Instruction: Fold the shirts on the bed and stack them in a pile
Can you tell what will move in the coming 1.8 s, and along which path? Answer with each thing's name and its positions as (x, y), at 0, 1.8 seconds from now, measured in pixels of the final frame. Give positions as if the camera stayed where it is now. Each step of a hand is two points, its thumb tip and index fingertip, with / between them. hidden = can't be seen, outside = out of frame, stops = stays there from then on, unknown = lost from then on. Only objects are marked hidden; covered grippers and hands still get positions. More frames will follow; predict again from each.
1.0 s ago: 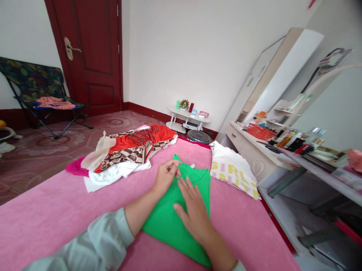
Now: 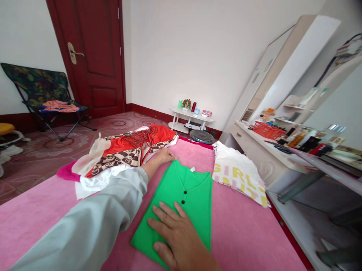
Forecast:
left hand: (179, 157)/(173, 159) (171, 160)/(167, 162)

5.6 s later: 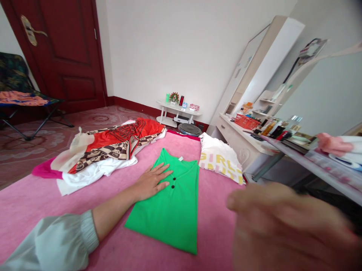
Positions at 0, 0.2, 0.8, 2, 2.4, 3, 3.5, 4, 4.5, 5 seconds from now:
right hand: (212, 193)/(201, 187) (172, 196)/(167, 190) (185, 176)/(182, 173) (183, 161)/(181, 161) (183, 160)/(181, 161) (184, 161)/(182, 162) (184, 161)/(183, 163) (184, 161)/(182, 161) (183, 165)/(178, 163) (182, 169)/(175, 168)

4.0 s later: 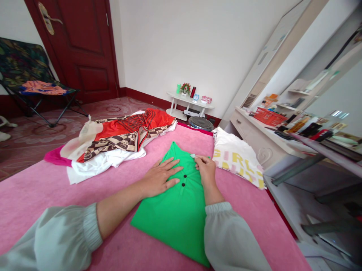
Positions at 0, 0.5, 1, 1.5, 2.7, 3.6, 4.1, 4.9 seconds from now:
right hand: (197, 157)/(194, 157) (195, 161)/(189, 159) (193, 166)/(186, 164) (190, 175)/(184, 168) (197, 174)/(187, 165) (211, 167)/(208, 169) (207, 162)/(204, 161) (194, 172)/(192, 163)

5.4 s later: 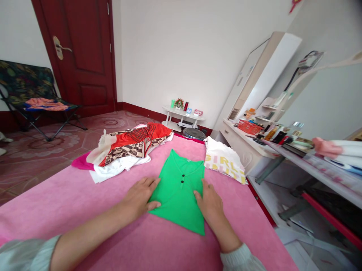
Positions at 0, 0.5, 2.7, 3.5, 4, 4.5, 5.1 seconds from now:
green buttoned shirt: (180, 191) (181, 191) hidden (223, 157) stops
left hand: (160, 203)/(162, 181) (164, 195)/(165, 187) (180, 178)/(182, 171) (181, 177)/(184, 176) (181, 178)/(183, 177) (181, 179)/(184, 180) (181, 179)/(184, 181)

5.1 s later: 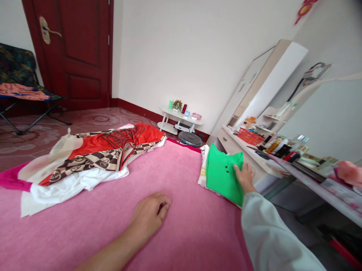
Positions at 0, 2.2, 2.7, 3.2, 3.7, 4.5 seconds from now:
green buttoned shirt: (224, 174) (227, 188) stops
red and brown checkered shirt: (103, 150) (103, 150) (103, 150) (103, 150) (104, 151) (110, 187)
right hand: (236, 166)/(242, 163) (165, 217)/(164, 204) (166, 216)/(165, 204) (165, 216)/(164, 204) (166, 216)/(164, 204) (162, 226)/(176, 194)

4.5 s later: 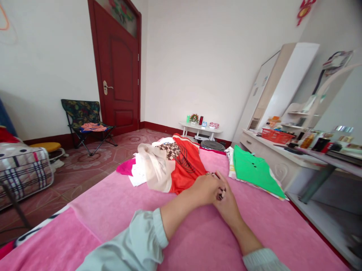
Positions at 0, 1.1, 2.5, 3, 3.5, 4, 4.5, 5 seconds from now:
red and brown checkered shirt: (176, 167) (200, 181) (210, 172) (211, 174) (201, 177) (203, 168) (204, 173) (212, 181)
left hand: (216, 190)/(220, 191) (180, 194)/(184, 181) (195, 150)/(196, 149) (179, 135)/(186, 139) (182, 173)/(174, 171) (176, 151)/(178, 156) (187, 175)/(181, 163) (183, 171)/(179, 164)

